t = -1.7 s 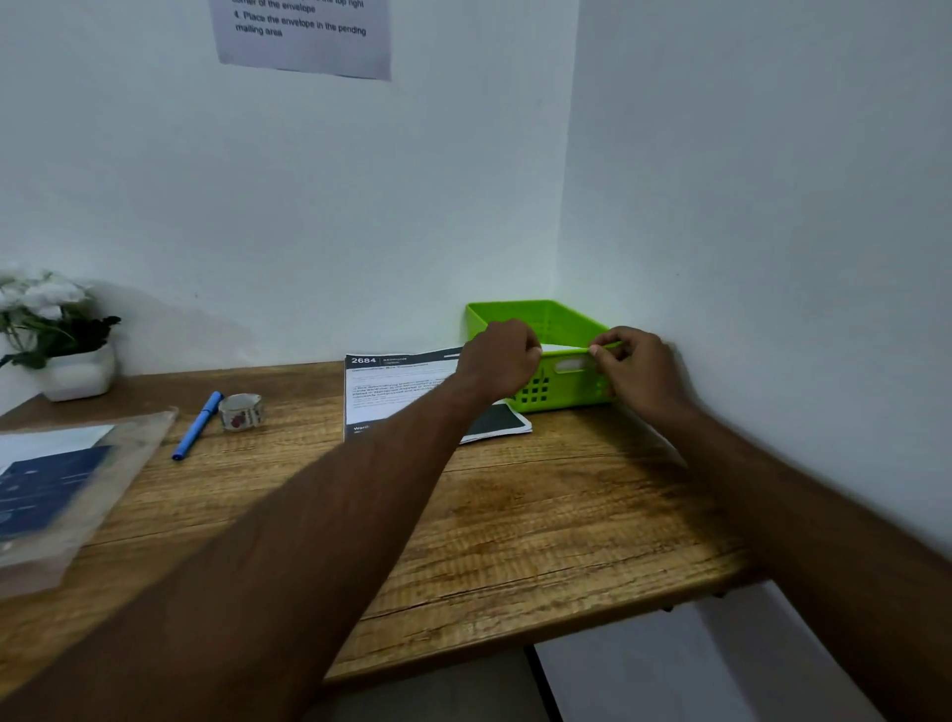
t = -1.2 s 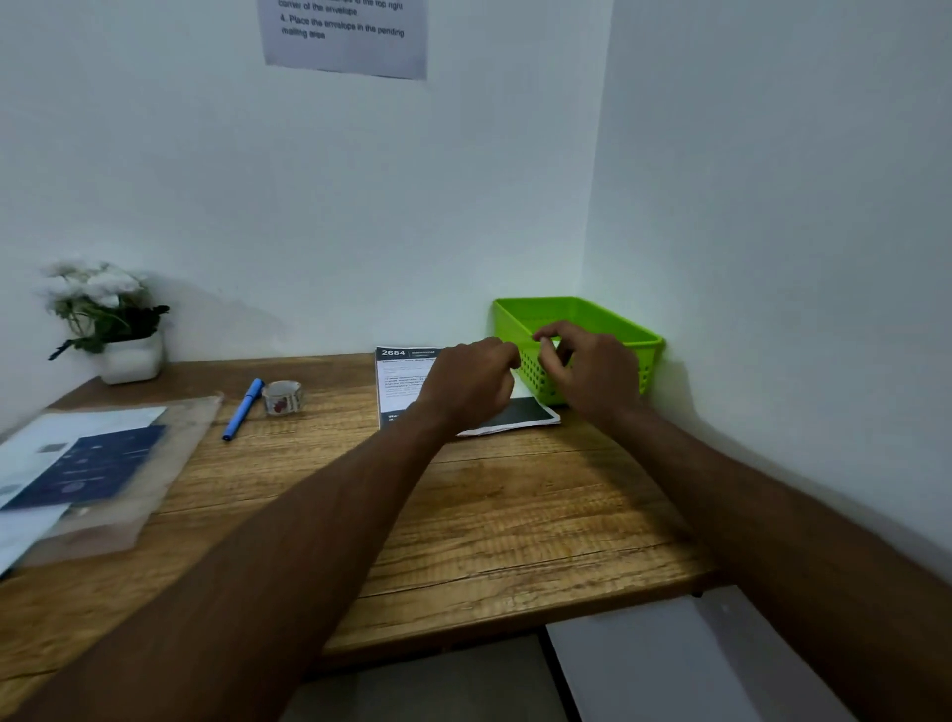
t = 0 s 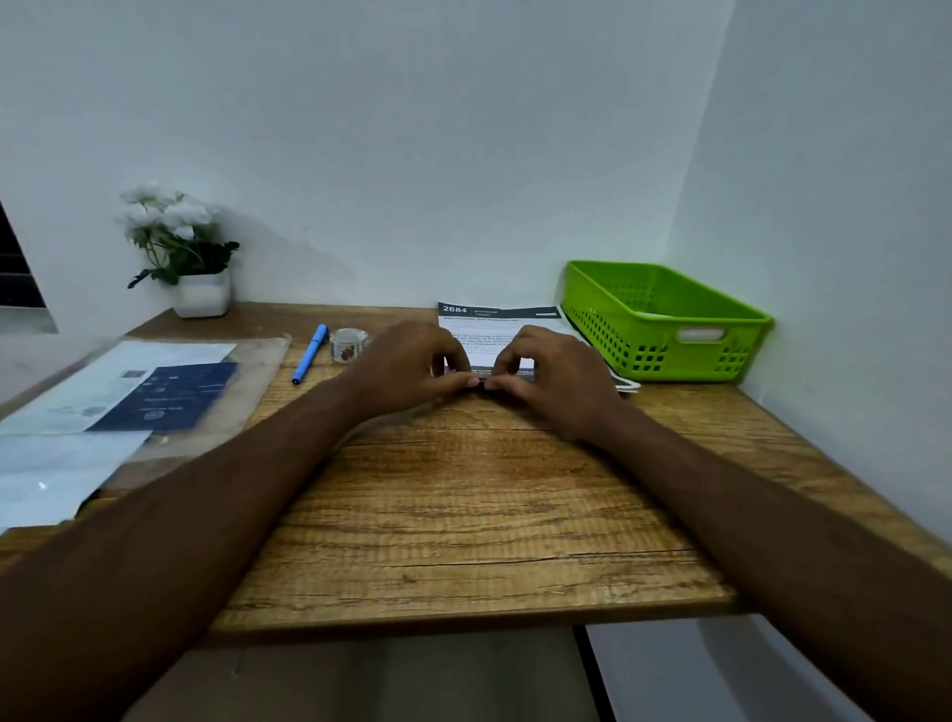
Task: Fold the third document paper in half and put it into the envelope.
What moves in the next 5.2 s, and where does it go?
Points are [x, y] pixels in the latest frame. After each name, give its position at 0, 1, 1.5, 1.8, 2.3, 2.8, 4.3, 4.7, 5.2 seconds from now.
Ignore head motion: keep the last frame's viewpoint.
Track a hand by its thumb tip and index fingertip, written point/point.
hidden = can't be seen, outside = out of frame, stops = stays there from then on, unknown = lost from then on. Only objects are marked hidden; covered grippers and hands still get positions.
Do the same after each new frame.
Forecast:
printed document sheet: [503, 339] [440, 471] [419, 520] [451, 463] [464, 447] [466, 442] [473, 473] [475, 468] [452, 431]
left hand: [479, 377]/[469, 375] [343, 515]/[373, 488] [338, 521]/[346, 498] [367, 389]/[364, 390] [398, 383]/[367, 379] [393, 378]/[376, 368] [397, 416]/[403, 383] [398, 418]/[395, 375] [387, 395]/[374, 376]
right hand: [483, 379]/[496, 376] [591, 508]/[590, 500] [574, 534]/[563, 521] [537, 399]/[538, 403] [496, 375]/[503, 339] [529, 373]/[541, 313] [532, 426]/[504, 386] [528, 427]/[499, 371] [526, 393]/[524, 370]

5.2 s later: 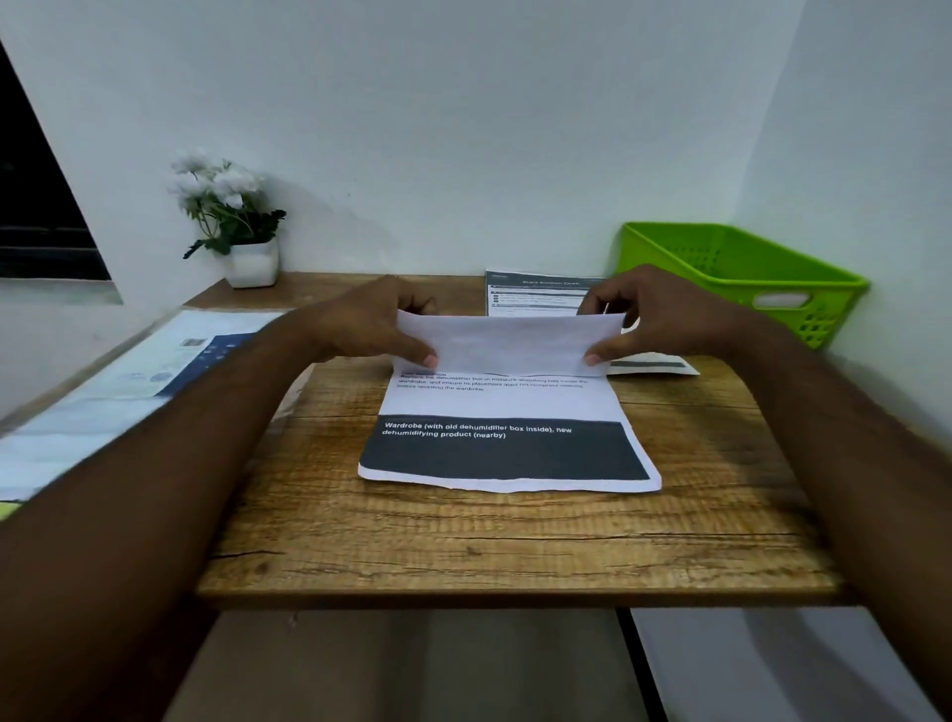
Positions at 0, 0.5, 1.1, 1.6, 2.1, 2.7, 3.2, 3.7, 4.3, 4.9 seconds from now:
printed document sheet: [509, 402] [503, 445] [503, 443] [502, 396] [500, 384] [495, 403] [502, 428] [501, 438] stops
left hand: [439, 364]/[425, 345] [433, 385]/[446, 386] [461, 423]/[467, 383] [473, 357]/[450, 337] [476, 371]/[454, 365] [465, 416]/[464, 391] [443, 427]/[442, 411] [422, 386]/[383, 372] [446, 370]/[418, 368] [288, 393]/[290, 371]
right hand: [585, 363]/[583, 339] [577, 381]/[555, 382] [565, 438]/[525, 385] [557, 372]/[554, 342] [560, 377]/[548, 346] [507, 414]/[483, 379] [529, 441]/[498, 412] [565, 363]/[559, 356] [506, 364]/[502, 362] [272, 394]/[262, 391]

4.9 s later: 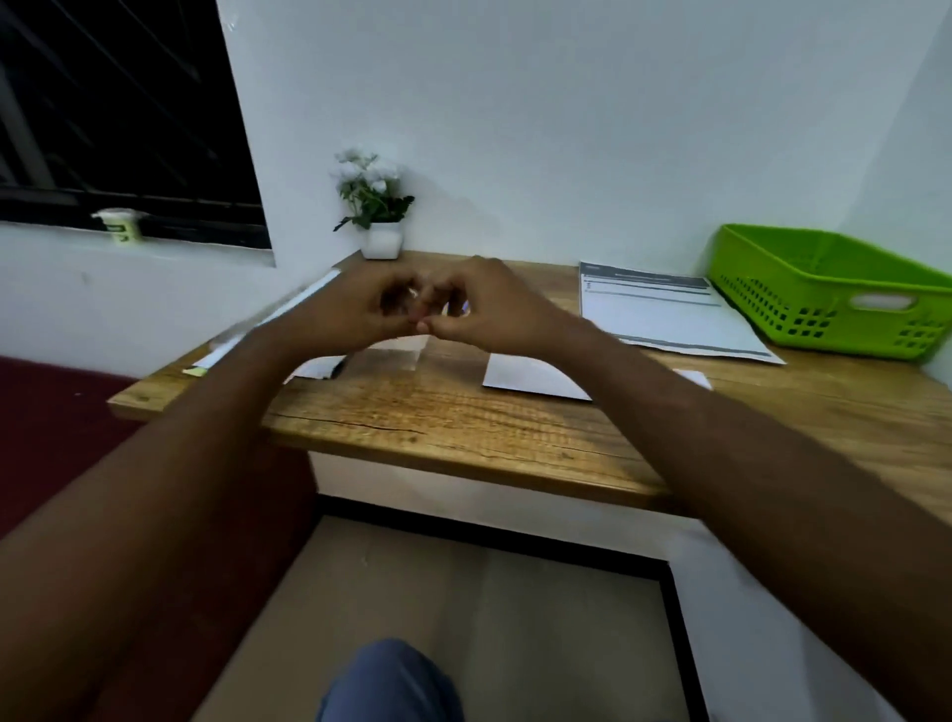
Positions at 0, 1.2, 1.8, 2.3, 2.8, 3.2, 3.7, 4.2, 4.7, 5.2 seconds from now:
printed document sheet: [550, 378] [550, 378] [550, 378] [550, 378] [550, 378] [550, 378] [550, 378] [550, 378] [619, 363] [679, 218]
white envelope: [305, 362] [257, 317] [418, 243] [516, 277] [539, 304] [561, 293] [569, 292] [519, 255] [497, 247] [475, 238]
left hand: [430, 327]/[434, 311] [219, 328]/[214, 313] [380, 213]/[380, 207] [548, 203]/[546, 207] [585, 270]/[579, 252] [580, 348]/[595, 234] [583, 348]/[613, 225] [536, 303]/[554, 193] [515, 296]/[532, 197] [494, 290]/[504, 188]
right hand: [421, 325]/[415, 322] [313, 308]/[309, 307] [553, 240]/[542, 234] [643, 281]/[625, 271] [620, 302]/[618, 283] [640, 296]/[646, 267] [662, 313]/[654, 295] [630, 311]/[639, 322] [632, 399]/[648, 368] [696, 251]/[730, 233]

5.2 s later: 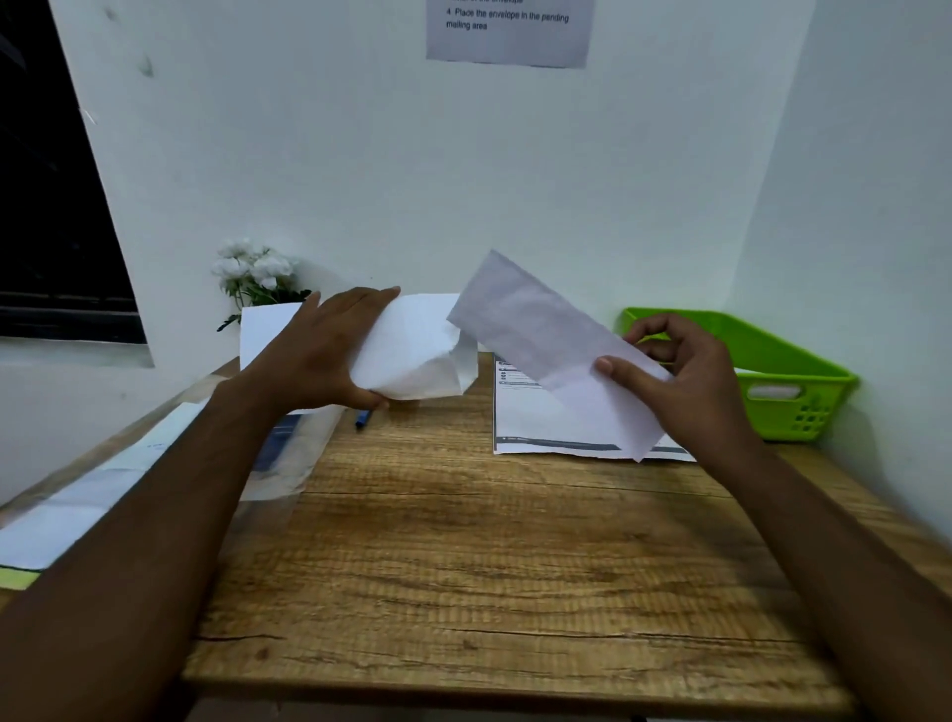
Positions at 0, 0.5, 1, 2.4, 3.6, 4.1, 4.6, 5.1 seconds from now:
printed document sheet: [565, 354] [569, 356] [570, 403] [543, 390] hidden hidden hidden hidden
white envelope: [364, 350] [365, 342] [388, 356] [405, 381] [428, 393] [429, 395] [432, 386] [490, 377]
left hand: [390, 406]/[396, 292] [391, 400]/[384, 293] [412, 413]/[424, 306] [434, 438]/[447, 323] [474, 335]/[478, 347] [480, 337]/[483, 343] [476, 326]/[476, 326] [545, 315]/[558, 260]
right hand: [596, 362]/[626, 345] [600, 358]/[628, 344] [582, 383]/[598, 367] [583, 385]/[590, 374] [560, 396]/[576, 396] [551, 407]/[561, 399] [533, 394]/[548, 370] [614, 345]/[638, 318]

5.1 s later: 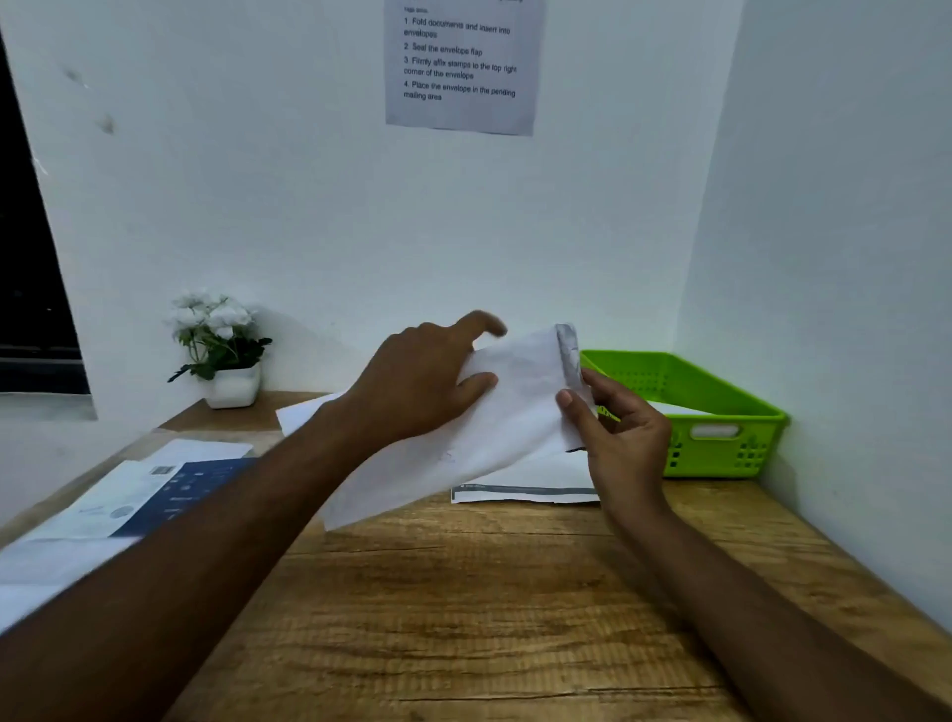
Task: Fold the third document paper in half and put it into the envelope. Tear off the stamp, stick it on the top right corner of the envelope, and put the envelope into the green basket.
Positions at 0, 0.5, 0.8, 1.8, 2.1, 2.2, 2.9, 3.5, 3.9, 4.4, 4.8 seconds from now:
white envelope: [443, 427] [455, 447] [447, 473] [487, 459] [494, 471] [501, 461] [468, 564] stops
roll of stamps: hidden hidden hidden [352, 439] [352, 439] [352, 439] [352, 439] [352, 439] [352, 439] [368, 435] [424, 425]
left hand: [494, 367]/[504, 315] [532, 357]/[566, 334] [535, 357]/[547, 347] [423, 320]/[428, 316] [363, 401]/[358, 395] [356, 437]/[344, 432] [321, 569]/[341, 559] [384, 561]/[378, 541] [413, 488]/[412, 489] [377, 436]/[359, 418] [434, 448]/[438, 406]
right hand: [561, 394]/[580, 369] [581, 383]/[576, 354] [574, 389]/[584, 366] [537, 457]/[526, 420] [556, 443]/[548, 415] [563, 434]/[555, 409] [534, 630]/[538, 604] [515, 594]/[489, 532] [438, 532]/[445, 519] [425, 482]/[428, 483] [440, 425]/[447, 411]

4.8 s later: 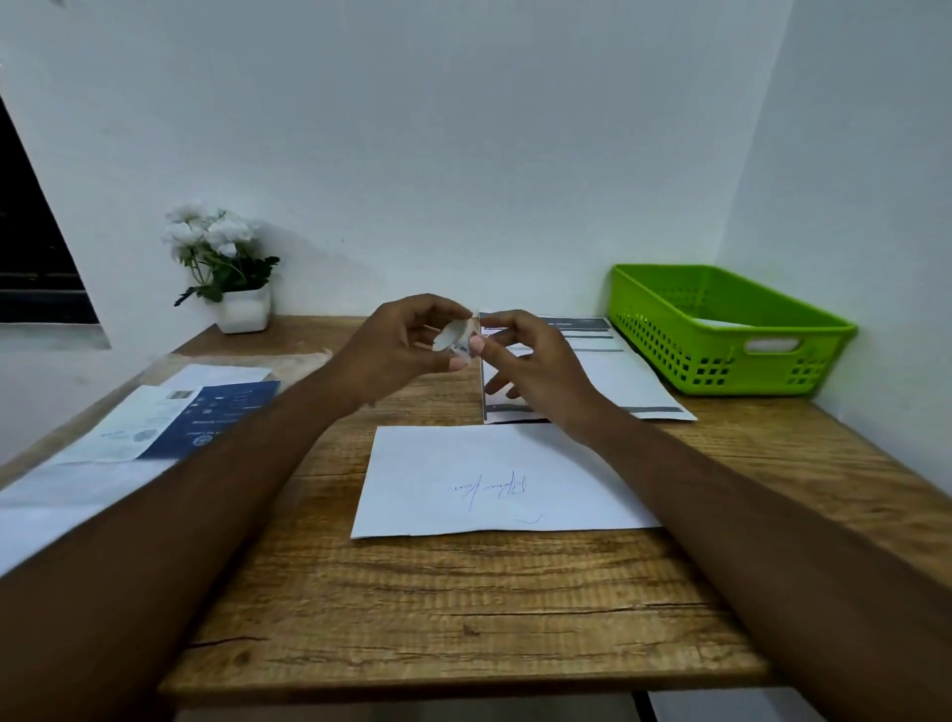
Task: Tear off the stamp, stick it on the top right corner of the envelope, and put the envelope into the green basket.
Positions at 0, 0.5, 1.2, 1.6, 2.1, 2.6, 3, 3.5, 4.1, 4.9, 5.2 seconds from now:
roll of stamps: [457, 339] [474, 335] [466, 332] [469, 330] [466, 331] [460, 347] [417, 358] [404, 363] hidden hidden hidden
pink stamp: hidden hidden hidden hidden [486, 322] [509, 292] [499, 309] [490, 327] [479, 333] stops
left hand: [466, 366]/[468, 321] [477, 369]/[476, 317] [467, 370]/[471, 314] [493, 372]/[481, 309] [470, 372]/[468, 302] [458, 384]/[464, 327] [423, 379]/[428, 331] [406, 367]/[413, 328] [460, 321]/[464, 314] [463, 314]/[464, 302] [465, 314]/[467, 304]
right hand: [472, 341]/[477, 327] [478, 353]/[485, 318] [479, 344]/[482, 328] [490, 328]/[489, 318] [487, 327]/[491, 329] [521, 298]/[520, 303] [510, 319]/[504, 310] [493, 327]/[493, 323] [476, 351]/[484, 308] [501, 320]/[489, 311] [495, 320]/[494, 320]

